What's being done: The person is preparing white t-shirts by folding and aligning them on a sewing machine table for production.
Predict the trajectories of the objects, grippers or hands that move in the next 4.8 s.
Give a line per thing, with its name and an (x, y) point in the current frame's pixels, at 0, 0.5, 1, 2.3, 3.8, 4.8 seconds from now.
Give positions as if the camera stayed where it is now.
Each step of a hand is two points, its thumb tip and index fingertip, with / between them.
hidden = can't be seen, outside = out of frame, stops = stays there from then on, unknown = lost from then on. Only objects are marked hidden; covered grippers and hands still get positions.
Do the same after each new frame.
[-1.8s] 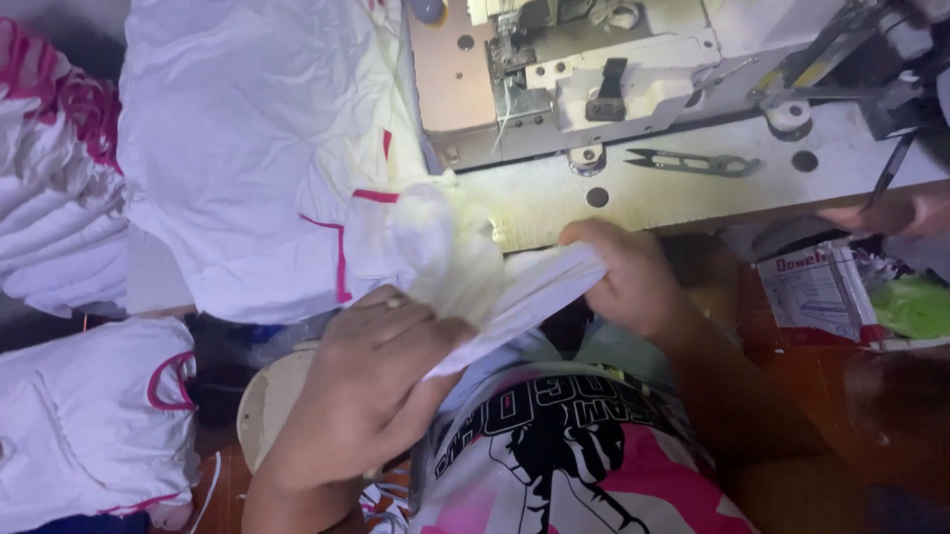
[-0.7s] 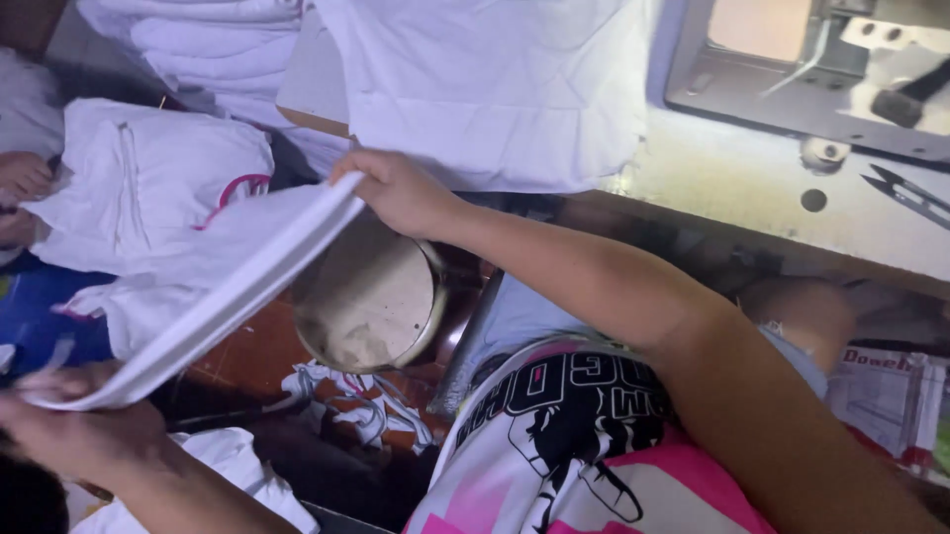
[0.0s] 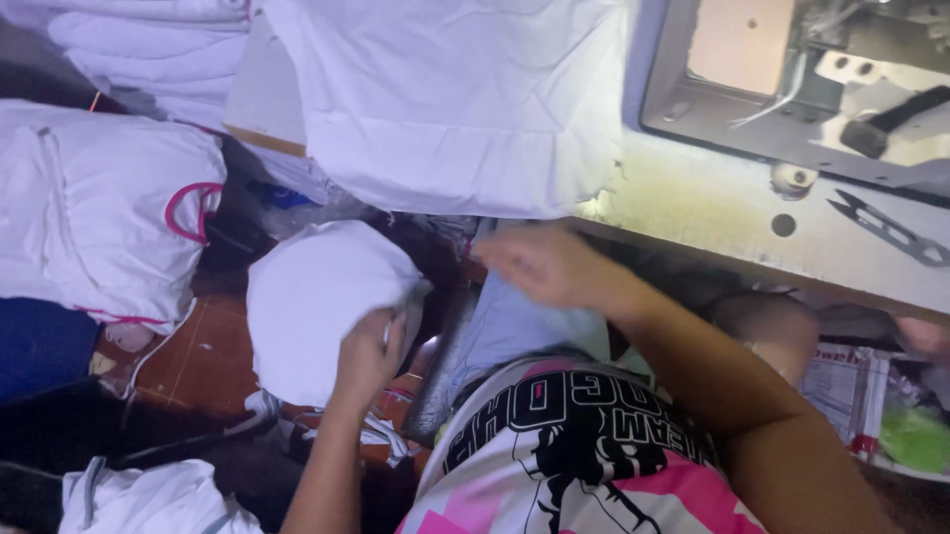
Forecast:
white t-shirt with pink trim: (327, 309) (492, 300) stops
white t-shirt with pink trim: (453, 96) (474, 20) (541, 50) (679, 197) (662, 113) (673, 129)
left hand: (403, 318)/(399, 315) (525, 125)/(486, 66) (542, 243)/(510, 151) (554, 217)/(566, 200) (828, 214)/(841, 202) (878, 199)/(866, 190)
right hand: (490, 266)/(471, 256) (570, 101)/(567, 100) (803, 222)/(778, 210) outside/(914, 348) (845, 214)/(814, 226) (773, 279)/(751, 278)

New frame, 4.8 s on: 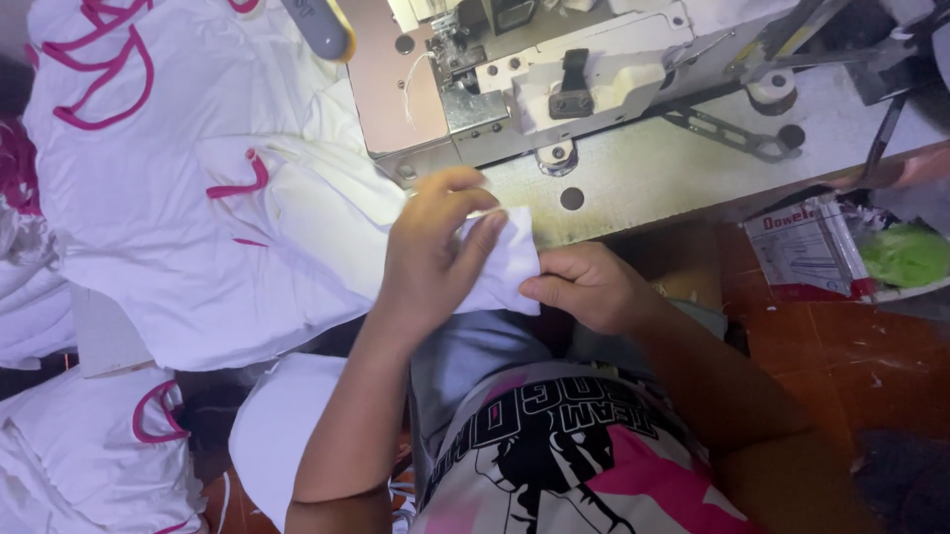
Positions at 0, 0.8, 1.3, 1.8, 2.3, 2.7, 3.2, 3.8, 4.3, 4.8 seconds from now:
white t-shirt with pink trim: (349, 223) (351, 236) (357, 227) (355, 251) (364, 252) (375, 256) (386, 267) (421, 287) (425, 287) (427, 280)
left hand: (498, 212)/(492, 205) (492, 271)/(499, 290) (474, 286)/(474, 295) (466, 340)/(462, 330) (470, 349)/(477, 348) (472, 363)/(478, 370) (472, 379)/(477, 384) (487, 428)/(479, 456) (484, 435)/(492, 436) (467, 425)/(475, 424)
right hand: (527, 282)/(517, 285) (510, 291)/(524, 295) (559, 263)/(554, 263) (573, 281)/(572, 282) (563, 290)/(555, 292) (542, 347)/(522, 322) (542, 356)/(531, 352) (558, 406)/(545, 409) (554, 408)/(548, 408) (553, 396)/(543, 398)

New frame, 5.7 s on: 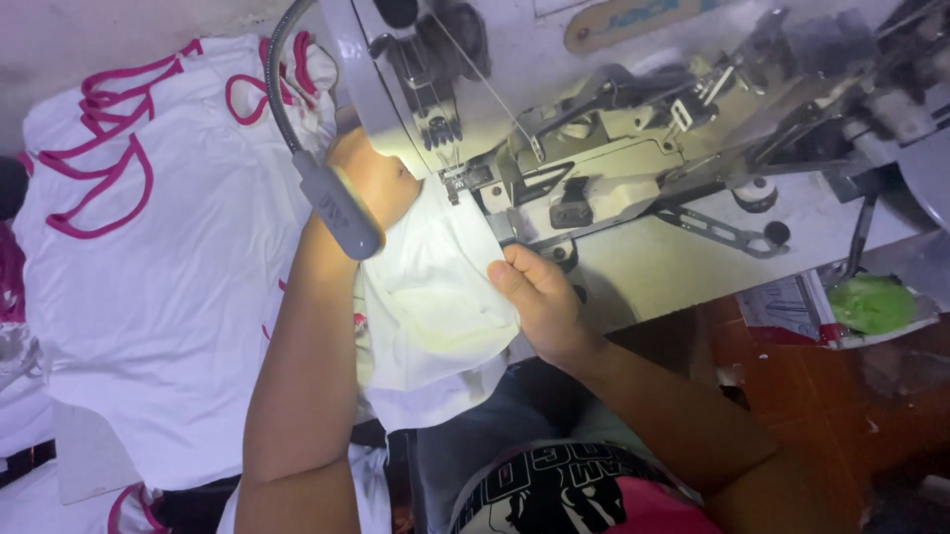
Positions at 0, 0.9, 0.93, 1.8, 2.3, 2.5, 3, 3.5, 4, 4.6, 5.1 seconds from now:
white t-shirt with pink trim: (430, 304) (425, 294) (427, 296) (410, 294) (403, 351) (418, 349) (418, 349) (412, 362) (408, 376) (312, 371) (359, 424)
left hand: (413, 157)/(413, 157) (410, 142)/(403, 147) (411, 144)/(404, 148) (444, 360)/(403, 312) (503, 530)/(497, 530) (515, 532)/(520, 506) (517, 518)/(519, 511) outside/(503, 521) (501, 519)/(495, 493) (188, 470)/(185, 526) outside
right hand: (489, 262)/(488, 287) (492, 261)/(483, 285) (493, 260)/(483, 284) (497, 294)/(465, 255) (486, 425)/(455, 390) (512, 471)/(494, 442) (500, 482)/(503, 481) (506, 463)/(516, 475) (503, 466)/(500, 463) (253, 467)/(251, 414) (472, 286)/(441, 256)

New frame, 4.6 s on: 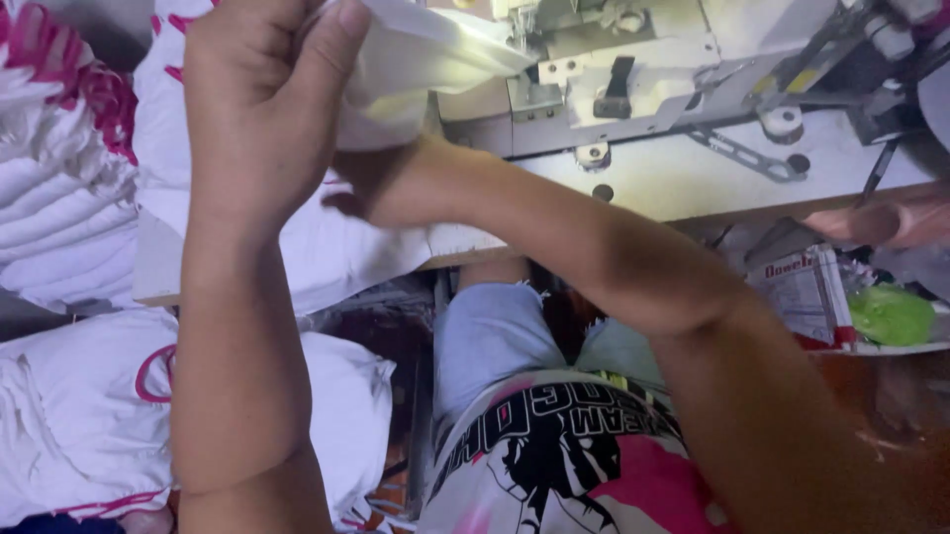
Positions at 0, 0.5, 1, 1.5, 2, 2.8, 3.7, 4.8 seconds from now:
white t-shirt with pink trim: (408, 74) (441, 101) (481, 155) (470, 112) (479, 77) (432, 114) (449, 96) (476, 111)
left hand: (353, 9)/(339, 59) (420, 113)/(433, 113) (500, 104)/(495, 100) (478, 18)/(467, 37) (485, 48)/(474, 71) (467, 194)/(451, 183) (407, 110)/(435, 77) (486, 62)/(468, 47)
right hand: (328, 205)/(330, 173) (532, 74)/(512, 41) (533, 270)/(513, 260) (535, 150)/(517, 149) (528, 75)/(512, 74) (528, 107)/(514, 112) (496, 90)/(484, 100) (530, 191)/(517, 187)

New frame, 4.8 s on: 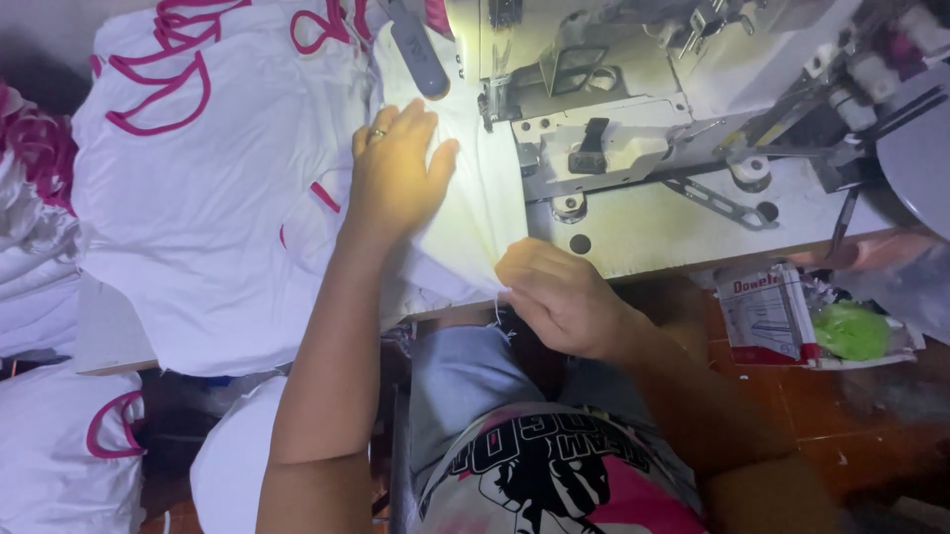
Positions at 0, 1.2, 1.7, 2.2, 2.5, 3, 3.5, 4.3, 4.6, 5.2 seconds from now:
white t-shirt with pink trim: (445, 200) (405, 199) (437, 248) (433, 258) (430, 254) (426, 254) (412, 166) (434, 232) (450, 223) (439, 165)
left hand: (455, 143)/(435, 123) (434, 357)/(415, 366) (509, 408)/(516, 386) (503, 408)/(505, 392) (504, 406)/(486, 376) (492, 377)/(491, 358) (307, 187)/(312, 208) (519, 410)/(513, 406) (461, 158)/(434, 137) (406, 98)/(403, 86)
right hand: (504, 293)/(491, 286) (519, 199)/(508, 190) (522, 347)/(508, 341) (503, 358)/(498, 353) (499, 357)/(500, 370) (498, 361)/(491, 358) (309, 262)/(262, 202) (511, 400)/(506, 397) (505, 361)/(490, 350) (503, 241)/(491, 246)

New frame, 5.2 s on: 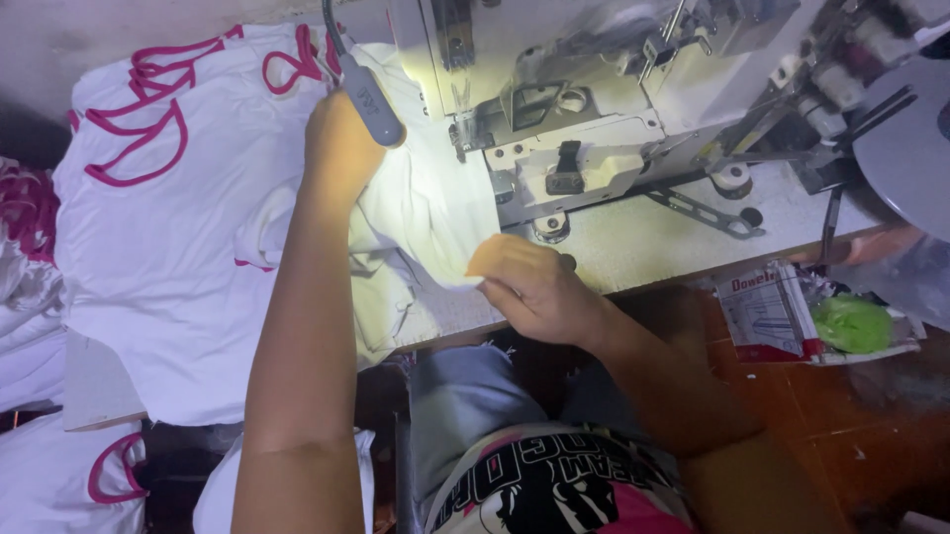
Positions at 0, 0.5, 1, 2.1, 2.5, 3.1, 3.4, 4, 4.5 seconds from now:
white t-shirt with pink trim: (416, 200) (358, 213) (341, 226) (338, 252) (382, 307) (433, 285) (429, 239) (417, 173) (309, 186)
left hand: (381, 135)/(376, 124) (234, 281)/(232, 268) (298, 292)/(295, 308) (188, 331)/(186, 330) (379, 496)/(390, 491) (441, 209)/(415, 189) (412, 148)/(407, 125) (368, 109)/(367, 69) (79, 113)/(45, 93)
right hand: (483, 274)/(471, 281) (459, 225)/(451, 228) (453, 231)/(437, 230) (460, 239)/(461, 245) (453, 370)/(447, 373) (494, 439)/(492, 429) (488, 343)/(480, 347) (480, 217)/(461, 217) (471, 222)/(454, 224)

